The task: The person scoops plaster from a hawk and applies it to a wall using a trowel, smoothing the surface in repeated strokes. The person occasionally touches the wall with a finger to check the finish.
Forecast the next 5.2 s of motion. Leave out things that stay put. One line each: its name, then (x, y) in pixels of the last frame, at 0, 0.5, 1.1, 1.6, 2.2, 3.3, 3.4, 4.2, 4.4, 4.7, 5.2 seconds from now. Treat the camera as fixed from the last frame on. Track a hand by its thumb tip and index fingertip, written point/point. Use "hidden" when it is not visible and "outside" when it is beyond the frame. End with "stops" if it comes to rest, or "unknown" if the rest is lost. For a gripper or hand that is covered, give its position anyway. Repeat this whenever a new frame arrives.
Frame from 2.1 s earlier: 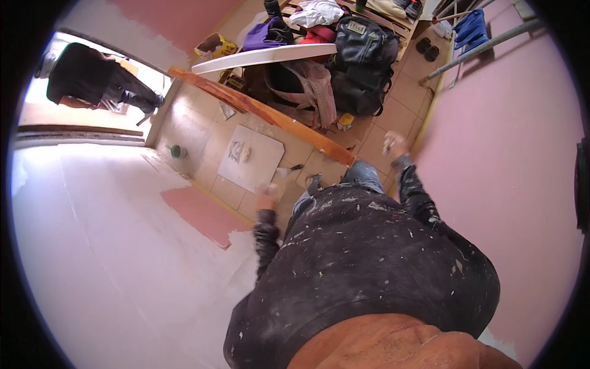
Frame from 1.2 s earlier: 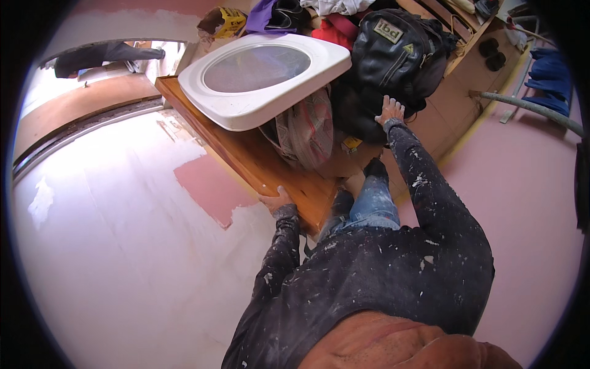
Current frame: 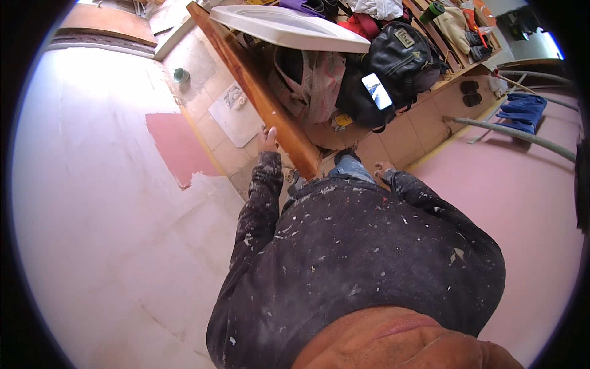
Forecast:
light silver plastering blade (hawk): (236, 98) (236, 98) (236, 98) (236, 98) (236, 98) (236, 98) (236, 98) (236, 98) (239, 79) (231, 74) (228, 96)
dark blue steel plastering blade (trowel): (233, 93) (233, 93) (233, 93) (233, 93) (233, 93) (233, 93) (233, 93) (233, 93) (233, 82) (226, 74) (230, 82)
left hand: (275, 128)/(264, 126) (284, 222)/(283, 219) (282, 211)/(284, 211) (246, 209)/(248, 209) (239, 211)/(241, 211) (219, 159)/(222, 165) (216, 152)/(218, 157) (237, 105)/(239, 105) (236, 104)/(238, 104) (237, 101)/(239, 102) (219, 98)/(222, 98)

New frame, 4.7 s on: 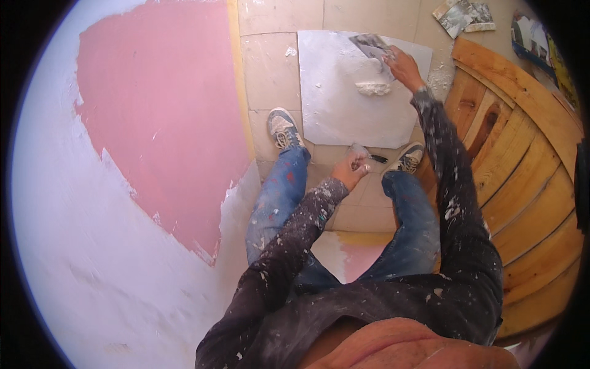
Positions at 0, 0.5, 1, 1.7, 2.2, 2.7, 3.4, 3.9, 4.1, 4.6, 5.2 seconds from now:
light silver plastering blade (hawk): (377, 54) (348, 110) (335, 114) (348, 136) (414, 355) hidden outside outside outside outside outside
dark blue steel plastering blade (trowel): (369, 44) (385, 105) (383, 109) (385, 129) (484, 340) hidden (449, 337) outside outside hidden hidden
left hand: (368, 166)/(364, 156) (341, 127)/(342, 122) (314, 127)/(314, 105) (323, 135)/(331, 117) outside/(417, 344) unknown
right hand: (386, 59)/(385, 53) (375, 125)/(370, 116) (390, 118)/(386, 107) (391, 138)/(388, 128) (465, 327)/(471, 328) unknown

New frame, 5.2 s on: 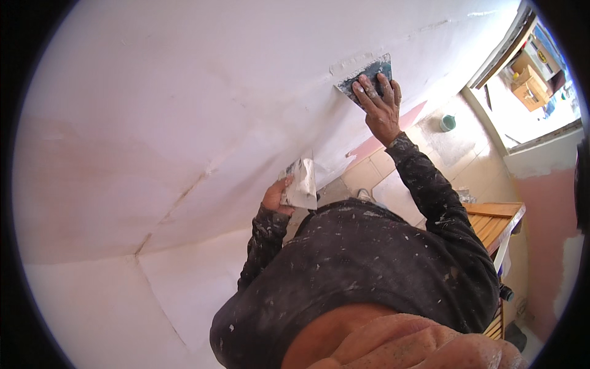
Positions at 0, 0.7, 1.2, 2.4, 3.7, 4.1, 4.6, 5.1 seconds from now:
light silver plastering blade (hawk): (301, 184) (287, 188) stops
dark blue steel plastering blade (trowel): (366, 78) (339, 86) (343, 106) (338, 97) (344, 96) (363, 68) (353, 80) (379, 92)
left hand: (288, 176)/(298, 171) (276, 180)/(287, 176) (279, 194)/(284, 180) (273, 182)/(284, 176) stops
right hand: (371, 101)/(353, 87) (351, 109)/(330, 93) (355, 125)/(334, 108) (352, 111)/(328, 99) (356, 111)/(335, 98) (379, 87)/(356, 72) (371, 97)/(345, 81) (392, 99)/(369, 86)

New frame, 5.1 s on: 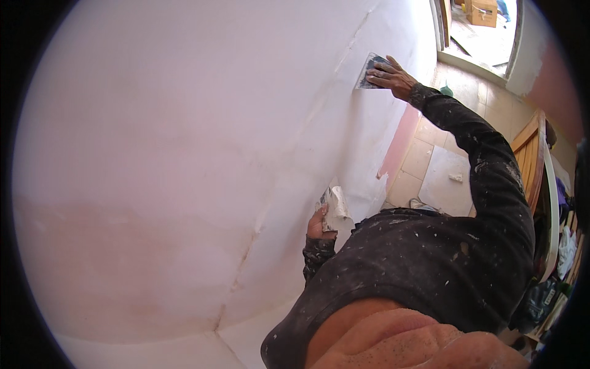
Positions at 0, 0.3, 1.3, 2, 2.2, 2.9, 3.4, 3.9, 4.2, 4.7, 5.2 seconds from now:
dark blue steel plastering blade (trowel): (372, 72) (352, 53) (358, 72) (372, 53) (353, 51) (379, 54) (379, 53) (374, 49) (369, 50) (376, 45) (380, 41)
right hand: (386, 72)/(362, 71) (372, 63)/(347, 53) (377, 76)/(351, 73) (387, 57)/(362, 52) (373, 56)/(348, 52) (392, 60)/(368, 57) (393, 59)/(370, 55) (392, 49)/(367, 48) (387, 55)/(363, 54) (393, 46)/(371, 42) (397, 40)/(375, 36)

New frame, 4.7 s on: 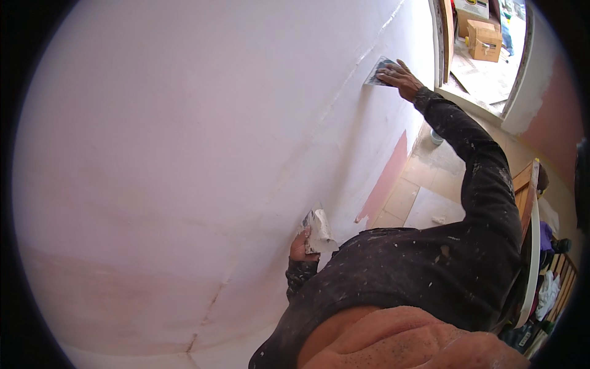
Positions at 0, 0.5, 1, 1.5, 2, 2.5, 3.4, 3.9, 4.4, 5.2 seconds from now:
light silver plastering blade (hawk): (318, 231) (318, 233) (322, 230) (324, 231) (325, 231) (323, 230) (321, 232) (322, 231) (322, 234) (331, 224)
dark blue steel plastering blade (trowel): (382, 73) (386, 69) (388, 59) (372, 50) (370, 53) (371, 53) (358, 70) (356, 96) (365, 98) (369, 171)
left hand: (308, 228)/(315, 220) (307, 229)/(314, 220) (310, 225)/(317, 218) (311, 226)/(319, 219) (311, 226)/(321, 220) (309, 226)/(317, 219) (308, 227)/(317, 221) (310, 226)/(318, 221) (311, 228)/(318, 222) (316, 222)/(327, 214)
right hand: (398, 75)/(378, 69) (403, 70)/(382, 64) (401, 65)/(381, 57) (391, 61)/(370, 51) (387, 61)/(369, 50) (394, 60)/(370, 52) (380, 81)/(354, 72) (373, 105)/(351, 98) (380, 107)/(361, 94) (381, 184)/(369, 172)

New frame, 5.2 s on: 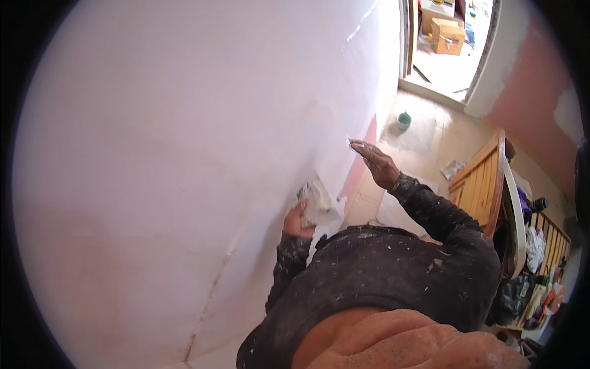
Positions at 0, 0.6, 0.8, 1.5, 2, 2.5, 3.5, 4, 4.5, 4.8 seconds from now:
light silver plastering blade (hawk): (317, 200) (338, 192) (343, 195) (342, 184) (341, 181) (328, 195) (336, 199) (337, 201) (337, 212) (337, 200)
dark blue steel plastering blade (trowel): (354, 144) (399, 191) (378, 190) (356, 134) (324, 135) (314, 140) (317, 133) (311, 138) (310, 175) (317, 128)
left hand: (303, 199)/(312, 191) (328, 189)/(334, 180) (333, 187)/(341, 183) (332, 181)/(343, 175) (330, 180)/(339, 172) (322, 191)/(332, 181) (328, 195)/(336, 186) (327, 198)/(335, 190) (327, 199)/(329, 186) (327, 196)/(336, 191)
right hand: (365, 156)/(354, 144) (410, 203)/(397, 193) (393, 200)/(375, 195) (379, 141)/(353, 140) (345, 140)/(316, 142) (331, 145)/(304, 144) (334, 147)/(307, 142) (332, 153)/(306, 152) (325, 193)/(301, 188) (340, 140)/(307, 143)

